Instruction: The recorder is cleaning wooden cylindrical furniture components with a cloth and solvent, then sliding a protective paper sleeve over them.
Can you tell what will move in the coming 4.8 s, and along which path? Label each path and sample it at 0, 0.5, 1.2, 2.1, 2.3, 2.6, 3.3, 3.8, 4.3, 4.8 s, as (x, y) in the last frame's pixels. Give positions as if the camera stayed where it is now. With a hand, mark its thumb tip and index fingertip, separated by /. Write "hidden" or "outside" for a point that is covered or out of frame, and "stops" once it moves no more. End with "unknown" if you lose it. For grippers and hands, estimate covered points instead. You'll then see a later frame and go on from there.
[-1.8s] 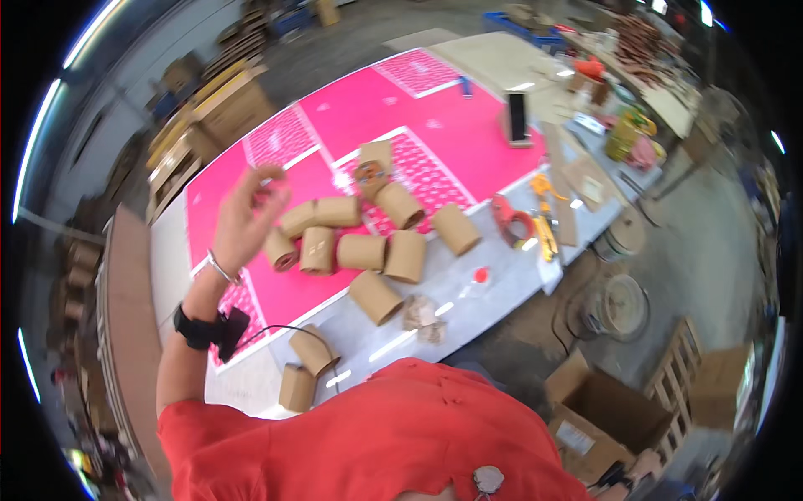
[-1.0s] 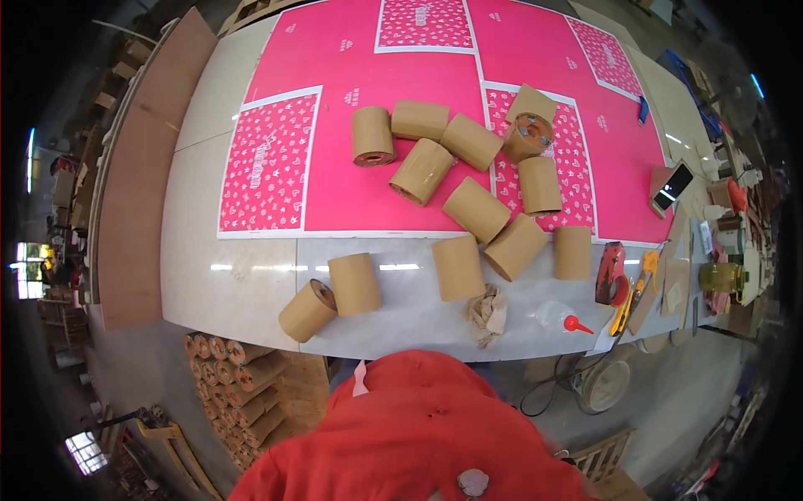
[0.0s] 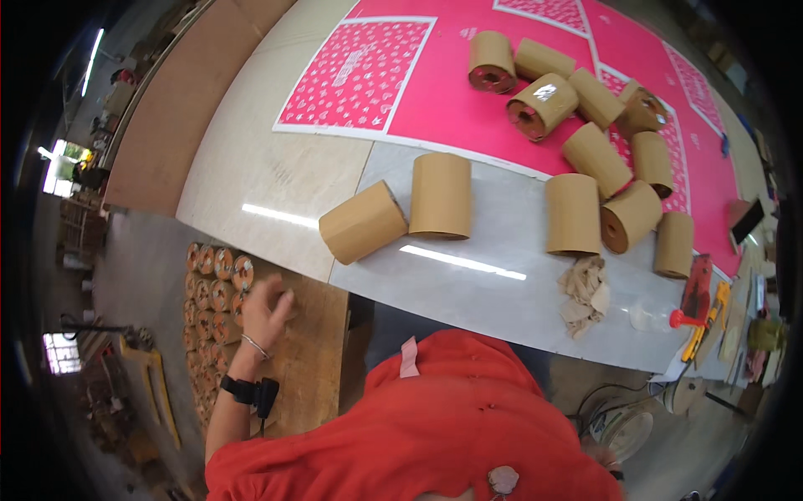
wooden cylinder with metal brackets: (366, 220) (396, 200) (471, 218) (473, 231) (473, 231) (471, 229) (483, 218) (465, 250) (485, 229) (499, 273)
brown paper sleeve: (363, 222) (394, 202) (469, 222) (538, 146) (564, 131) (581, 130) (570, 141) (550, 159) stops
beige cloth: (583, 294) (583, 294) (583, 294) (583, 294) (583, 294) (583, 294) (583, 294) (583, 294) (583, 294) (585, 276)
left hand: (291, 302)/(278, 286) (401, 238)/(381, 174) (472, 260)/(456, 190) (449, 181)/(435, 180) (468, 258)/(448, 180) (476, 272)/(453, 190) (485, 260)/(474, 186) (469, 286)/(457, 218) (490, 266)/(476, 204) (493, 311)/(478, 238)
right hand: (573, 432)/(571, 426) (542, 347)/(546, 327) (518, 217)/(514, 234) (605, 161)/(611, 177) (609, 140)/(614, 155) (612, 138)/(617, 152) (607, 144)/(616, 157) (596, 134)/(602, 140) (591, 294)/(609, 283) (577, 292)/(592, 276)

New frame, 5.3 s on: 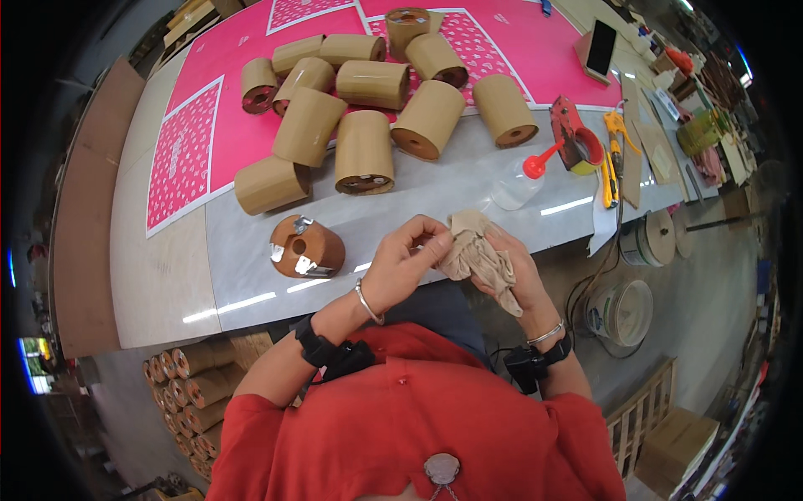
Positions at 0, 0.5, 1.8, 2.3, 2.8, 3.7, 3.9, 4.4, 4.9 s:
beige cloth: (477, 254) (486, 231) (469, 221) (458, 226) (491, 241) (530, 214) (533, 213) (560, 216) (574, 222)
clear squeeze bottle with red nozzle: (517, 184) (517, 184) (517, 184) (517, 184) (517, 184) (517, 184) (517, 184) (517, 184) (505, 162)
left hand: (442, 243)/(442, 229) (460, 229)/(457, 228) (448, 244)/(444, 220) (442, 242)/(444, 217) (463, 240)/(470, 206) (515, 254)/(530, 235) (518, 252)/(532, 238) (521, 210)/(511, 154) (466, 180)/(502, 140)
right hand: (489, 231)/(465, 224) (494, 255)/(500, 205) (512, 210)/(510, 211) (463, 254)/(473, 201) (487, 254)/(479, 220) (536, 220)/(519, 201) (541, 216)/(522, 201) (568, 216)/(555, 204) (584, 224)/(571, 213)

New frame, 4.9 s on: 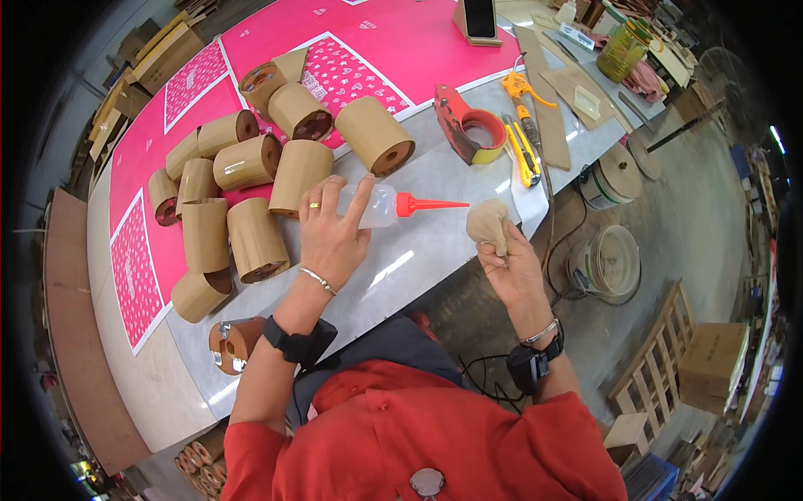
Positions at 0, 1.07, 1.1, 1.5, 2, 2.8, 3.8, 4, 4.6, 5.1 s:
beige cloth: (488, 224) (467, 233) (467, 233) (469, 226) (479, 227) (240, 343) (231, 286) (254, 316) (272, 322) (313, 298)
clear squeeze bottle with red nozzle: (371, 205) (366, 212) (366, 212) (354, 221) (368, 213) (343, 230) stops
left hand: (357, 226)/(371, 176) (336, 229)/(367, 183) (335, 229)/(366, 183) (340, 237)/(354, 194) (402, 234)/(359, 189) (289, 347)/(242, 316) (295, 344)/(246, 316) (295, 342)/(248, 312) (290, 341)/(243, 312) (289, 346)/(243, 315)
right hand: (504, 219)/(488, 211) (480, 226)/(465, 220) (479, 226)/(465, 220) (481, 220)/(467, 213) (495, 226)/(468, 199) (261, 345)/(231, 350) (248, 285)/(216, 283) (277, 319)/(242, 315) (289, 324)/(255, 323) (326, 304)/(296, 294)

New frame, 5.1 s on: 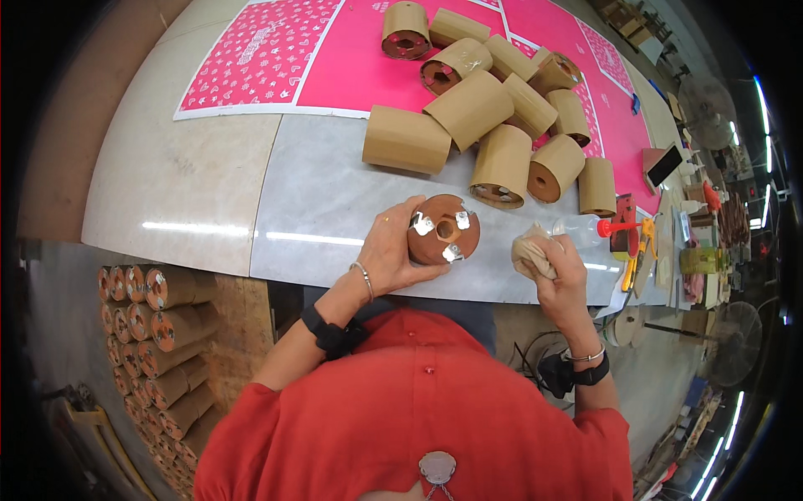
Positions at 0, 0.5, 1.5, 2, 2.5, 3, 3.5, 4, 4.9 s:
wooden cylinder with metal brackets: (443, 230) (426, 226) (422, 236) (443, 230) (426, 241) (445, 240) (433, 243) (442, 244) (468, 234)
beige cloth: (533, 253) (470, 217) (443, 221) (476, 194) (447, 228) (491, 212) (456, 233) (468, 222) (423, 258)
left hand: (443, 265)/(430, 202) (419, 261)/(390, 193) (426, 273)/(394, 215) (433, 265)/(414, 213) (433, 274)/(402, 212) (427, 272)/(409, 223) (432, 278)/(407, 218) (432, 278)/(417, 222) (437, 281)/(419, 221)
right hand: (532, 264)/(527, 239) (472, 224)/(476, 197) (444, 232)/(446, 210) (457, 211)/(464, 189) (446, 237)/(451, 214) (486, 220)/(489, 198) (458, 243)/(461, 213) (463, 232)/(467, 206) (432, 264)/(431, 240)

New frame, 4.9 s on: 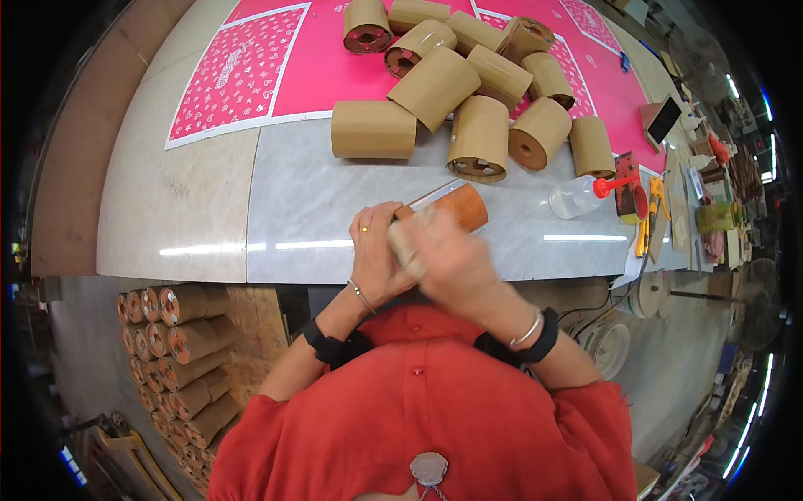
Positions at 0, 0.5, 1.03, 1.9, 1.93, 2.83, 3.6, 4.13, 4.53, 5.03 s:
wooden cylinder with metal brackets: (449, 213) (453, 235) (439, 214) (422, 233) (426, 228) (438, 219) (432, 217) (464, 195) (518, 209) (561, 216)
beige cloth: (406, 243) (507, 192) (433, 251) (409, 220) (420, 196) (461, 190) (522, 195) (545, 192) stops
left hand: (431, 267)/(403, 208) (431, 270)/(422, 213) (444, 256)/(423, 185) (444, 258)/(429, 200) (446, 256)/(428, 196) (453, 252)/(430, 189) (445, 251)/(422, 189) (479, 250)/(450, 160) (473, 199)/(461, 88) (439, 138)/(401, 65)
right hand: (417, 249)/(411, 224) (509, 200)/(507, 183) (443, 246)/(433, 218) (421, 231)/(411, 216) (432, 218)/(423, 197) (451, 196)/(456, 185) (519, 205)/(525, 178) (525, 234)/(513, 189) (572, 221)/(527, 201) (605, 235)/(573, 193)

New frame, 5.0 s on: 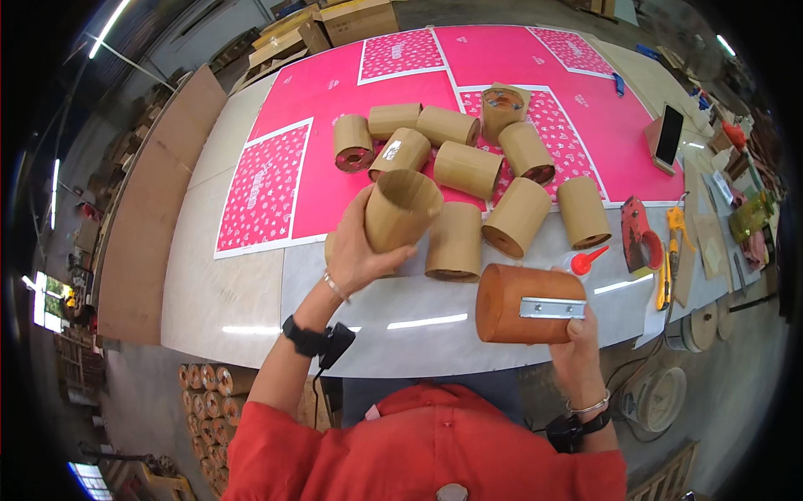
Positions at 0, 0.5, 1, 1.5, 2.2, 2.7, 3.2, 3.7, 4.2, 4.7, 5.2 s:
wooden cylinder with metal brackets: (529, 304) (454, 316) (435, 339) (435, 330) (437, 320) (434, 317) (429, 314) (431, 313) (432, 319) (438, 319) (438, 336)
brown paper sleeve: (400, 212) (389, 326) (390, 339) (394, 337) (376, 324) (374, 329) (371, 334) (370, 335) (372, 337) (374, 336) (374, 327)
left hand: (412, 250)/(371, 188) (396, 358)/(381, 290) (399, 369)/(388, 307) (403, 372)/(390, 303) (370, 357)/(342, 299) (370, 362)/(372, 344) (370, 372)/(376, 329) (365, 366)/(375, 327) (357, 362)/(374, 324) (365, 352)/(377, 324) (352, 329)/(364, 318)
right hand: (571, 317)/(551, 272) (479, 346)/(491, 257) (453, 368)/(453, 289) (448, 356)/(455, 279) (435, 336)/(458, 272) (435, 326)/(460, 274) (434, 313)/(451, 275) (434, 304)/(446, 278) (439, 305)/(451, 287) (442, 317)/(464, 286) (448, 365)/(470, 307)

